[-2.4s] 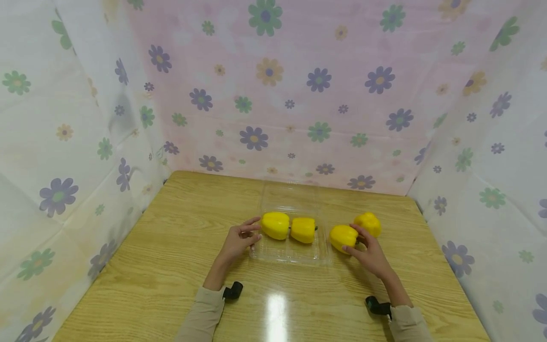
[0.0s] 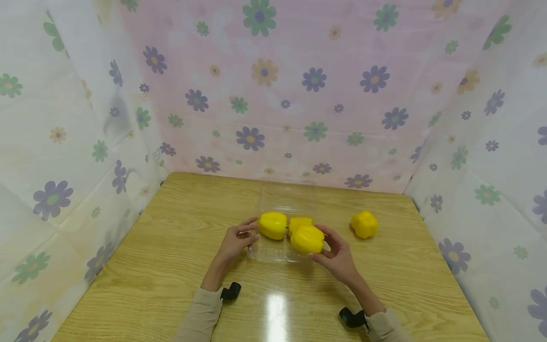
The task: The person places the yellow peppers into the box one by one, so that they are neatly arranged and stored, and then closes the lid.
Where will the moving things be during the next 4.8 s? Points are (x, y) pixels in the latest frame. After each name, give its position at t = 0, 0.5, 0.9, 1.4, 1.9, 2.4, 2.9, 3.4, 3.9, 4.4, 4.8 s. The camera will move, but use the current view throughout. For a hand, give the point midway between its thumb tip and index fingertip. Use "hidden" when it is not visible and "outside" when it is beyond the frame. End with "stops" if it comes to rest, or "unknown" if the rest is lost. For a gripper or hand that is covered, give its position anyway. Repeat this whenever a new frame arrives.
yellow bell pepper: (308, 239) (295, 241) (288, 241) (281, 239) (276, 240) (275, 243) (275, 244) (273, 245) stops
right hand: (319, 241) (306, 240) (298, 240) (290, 238) (284, 240) stops

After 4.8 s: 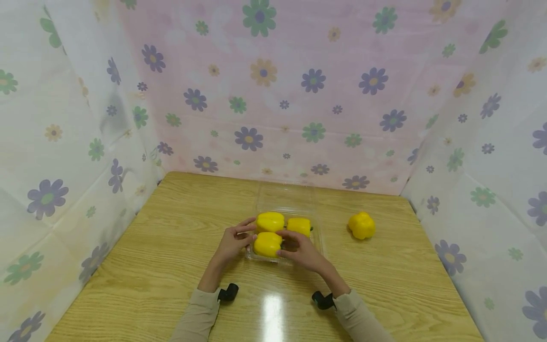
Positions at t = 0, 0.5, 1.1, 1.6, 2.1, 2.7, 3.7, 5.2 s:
right hand: (281, 244) (285, 242) (315, 229) (338, 231) (359, 233) (370, 234) (373, 230) (368, 219)

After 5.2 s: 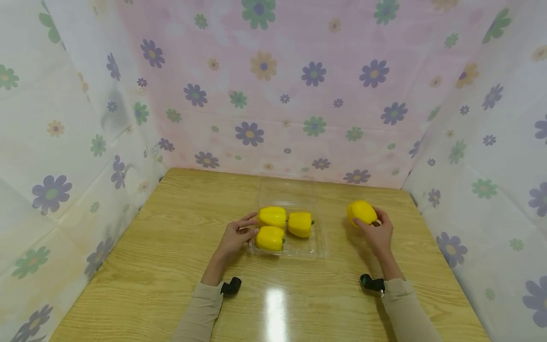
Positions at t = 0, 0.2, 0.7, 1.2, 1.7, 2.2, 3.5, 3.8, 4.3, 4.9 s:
yellow bell pepper: (362, 214) (362, 211) (361, 209) (352, 211) (337, 218) (323, 224) (301, 237) (301, 241) stops
right hand: (369, 213) (370, 210) (368, 210) (361, 213) (347, 220) (332, 226) (307, 237) stops

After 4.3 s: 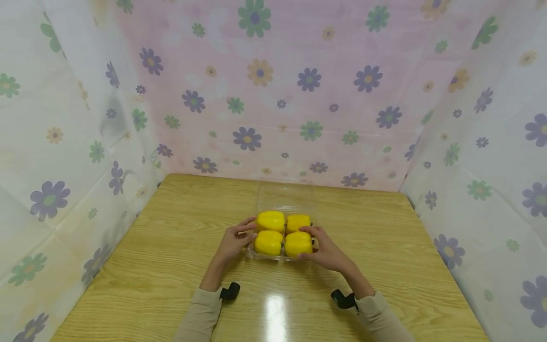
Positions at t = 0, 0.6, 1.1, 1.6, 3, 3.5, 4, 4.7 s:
right hand: (304, 243) (303, 243) (304, 243) (303, 243) (303, 243) (304, 243) (311, 234) (331, 220)

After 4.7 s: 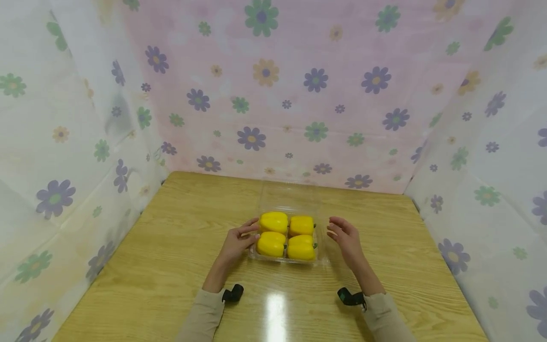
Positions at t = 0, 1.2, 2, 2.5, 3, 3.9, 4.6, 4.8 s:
clear plastic hinged box lid: (290, 199) (290, 199) (290, 199) (290, 194) (290, 184) stops
right hand: (334, 222) (330, 220) (326, 206) (326, 199) (327, 190) (330, 192) stops

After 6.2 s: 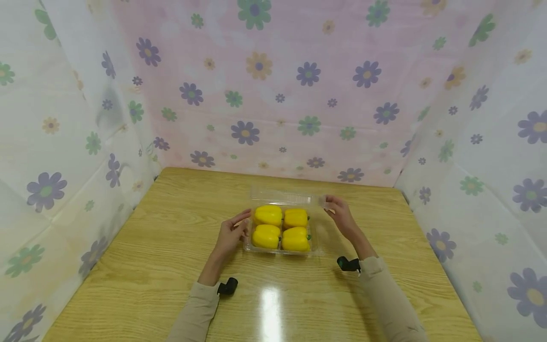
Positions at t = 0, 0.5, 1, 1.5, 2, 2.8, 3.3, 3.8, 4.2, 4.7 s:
clear plastic hinged box lid: (285, 200) (283, 217) (283, 223) stops
left hand: (254, 218) (246, 212) (251, 220) (252, 225) (253, 235) stops
right hand: (327, 202) (328, 216) (325, 229) (327, 236) stops

